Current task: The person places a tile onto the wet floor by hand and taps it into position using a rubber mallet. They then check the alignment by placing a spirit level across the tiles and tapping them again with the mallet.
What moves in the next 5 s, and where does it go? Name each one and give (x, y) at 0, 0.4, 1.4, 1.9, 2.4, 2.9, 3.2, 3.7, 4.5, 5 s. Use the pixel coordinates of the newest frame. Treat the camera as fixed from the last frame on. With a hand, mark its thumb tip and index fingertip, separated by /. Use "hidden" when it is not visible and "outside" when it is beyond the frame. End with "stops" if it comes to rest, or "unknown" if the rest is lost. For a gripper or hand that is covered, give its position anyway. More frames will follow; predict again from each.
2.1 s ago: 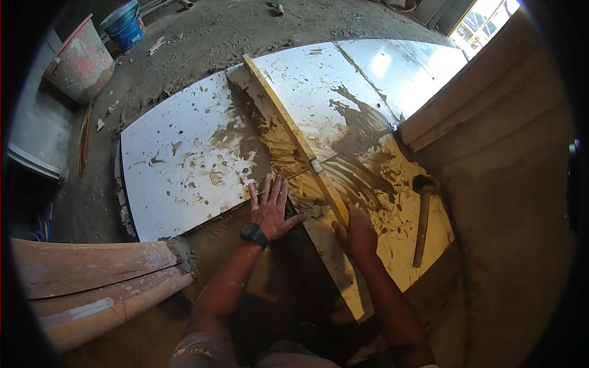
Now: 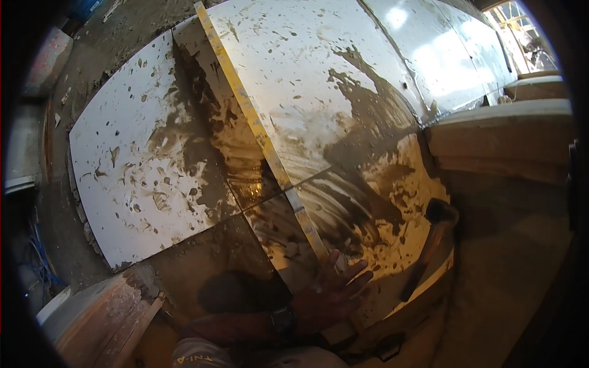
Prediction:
black rubber mallet with wooden handle: (433, 239) (433, 239) (433, 239) (432, 240) (440, 233) (364, 229) (371, 226) (402, 148) (380, 237) (381, 241)
left hand: (346, 304)/(360, 292) (282, 304)/(275, 281) (289, 240)/(265, 202) (285, 232)/(265, 195) (289, 233)/(265, 196) (291, 234)/(266, 197) (289, 233)/(265, 195) (291, 232)/(265, 194) stops

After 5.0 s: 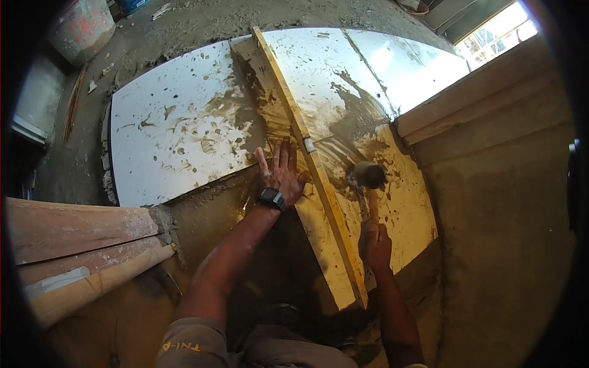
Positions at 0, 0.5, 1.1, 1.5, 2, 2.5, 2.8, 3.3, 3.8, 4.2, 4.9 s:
black rubber mallet with wooden handle: (372, 200) (373, 224) (371, 228) (379, 236) (394, 267) (395, 245) (394, 242) (408, 234) (417, 224) (440, 216) (432, 218)
right hand: (378, 225)/(375, 230) (373, 250)/(371, 258) (372, 250)/(374, 258) (381, 262)/(376, 273) (388, 285)/(385, 295) (394, 269)/(388, 277) (388, 264)/(384, 273) (401, 262)/(394, 270) (412, 245)/(409, 253) (424, 233)/(417, 238) (418, 238)/(412, 241)

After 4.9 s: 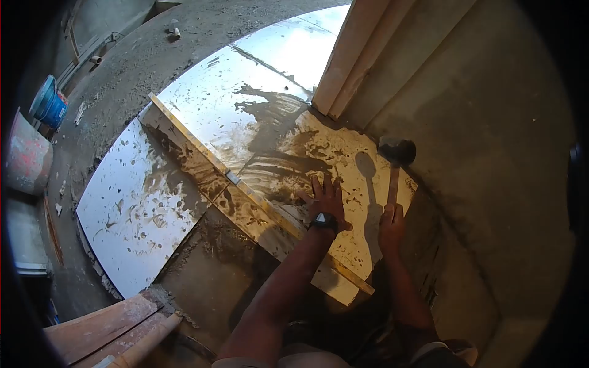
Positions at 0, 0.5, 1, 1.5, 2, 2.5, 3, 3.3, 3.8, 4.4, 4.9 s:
black rubber mallet with wooden handle: (394, 178) (367, 179) (374, 177) (369, 177) (396, 200) (377, 201) (375, 195) stops
right hand: (388, 206)/(385, 210) (369, 206)/(374, 213) (375, 204)/(377, 211) (371, 208)/(371, 213) (386, 233)/(391, 228) (381, 231)/(378, 237) (386, 206)/(384, 217) (383, 206)/(392, 193) (381, 197)/(390, 188) stops

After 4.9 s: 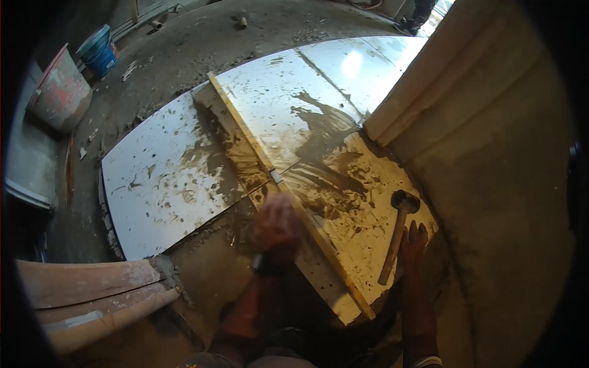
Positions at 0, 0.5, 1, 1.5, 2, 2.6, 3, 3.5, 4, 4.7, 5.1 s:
long yellow spirit level: (276, 177) (276, 177) (276, 177) (276, 177) (277, 179) (276, 177) (291, 152) hidden (409, 346) (391, 261) (320, 80)
left hand: (302, 217)/(287, 194) (264, 215)/(247, 196) (269, 218)/(248, 195) (273, 222)/(247, 192) (275, 219)/(248, 193) (302, 210)/(273, 192) (334, 213)/(302, 178) unknown
right hand: (403, 231)/(414, 222) (403, 231)/(416, 222) (409, 232)/(416, 223) (361, 264)/(371, 252) (333, 283)/(343, 268) (336, 286)/(341, 274) (343, 308)/(357, 288) unknown

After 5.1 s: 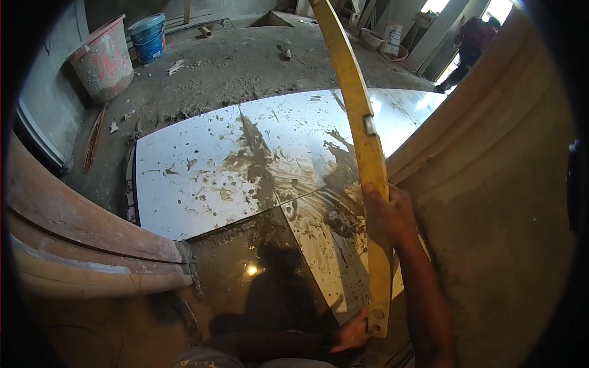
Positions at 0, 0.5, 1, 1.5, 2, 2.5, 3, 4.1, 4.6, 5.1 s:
long yellow spirit level: (367, 126) (319, 191) (305, 197) stops
black rubber mallet with wooden handle: (399, 252) (399, 252) (399, 252) (399, 252) (399, 252) (400, 251) (400, 247) (400, 220) (405, 233) (399, 221)
left hand: (361, 302)/(387, 313) (258, 268)/(249, 248) (254, 269)/(248, 243) (248, 285)/(235, 255) (410, 302)/(407, 256) (380, 243)/(386, 223) (387, 233)/(396, 209) stops
right hand: (369, 186)/(371, 197) (326, 231)/(337, 234) (313, 231)/(325, 231) (375, 278)/(383, 268) (422, 263)/(421, 259) (394, 258)/(401, 259) (393, 251)/(397, 254) (400, 228)/(393, 232) (405, 238)/(397, 242) (398, 222)/(390, 228)

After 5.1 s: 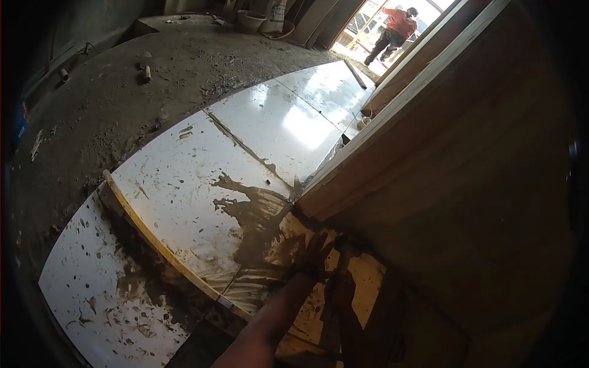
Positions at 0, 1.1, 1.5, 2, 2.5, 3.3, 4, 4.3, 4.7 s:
black rubber mallet with wooden handle: (343, 263) (344, 268) (344, 268) (345, 268) (347, 265) (345, 266) (350, 268) (390, 277) (405, 286)
right hand: (343, 269)/(335, 272) (343, 294)/(339, 296) (343, 294)/(341, 296) (343, 294)/(340, 294) (345, 293)/(343, 294) (343, 292)/(341, 293) (347, 292)/(342, 294) (377, 309)/(375, 310) (389, 304)/(397, 298)

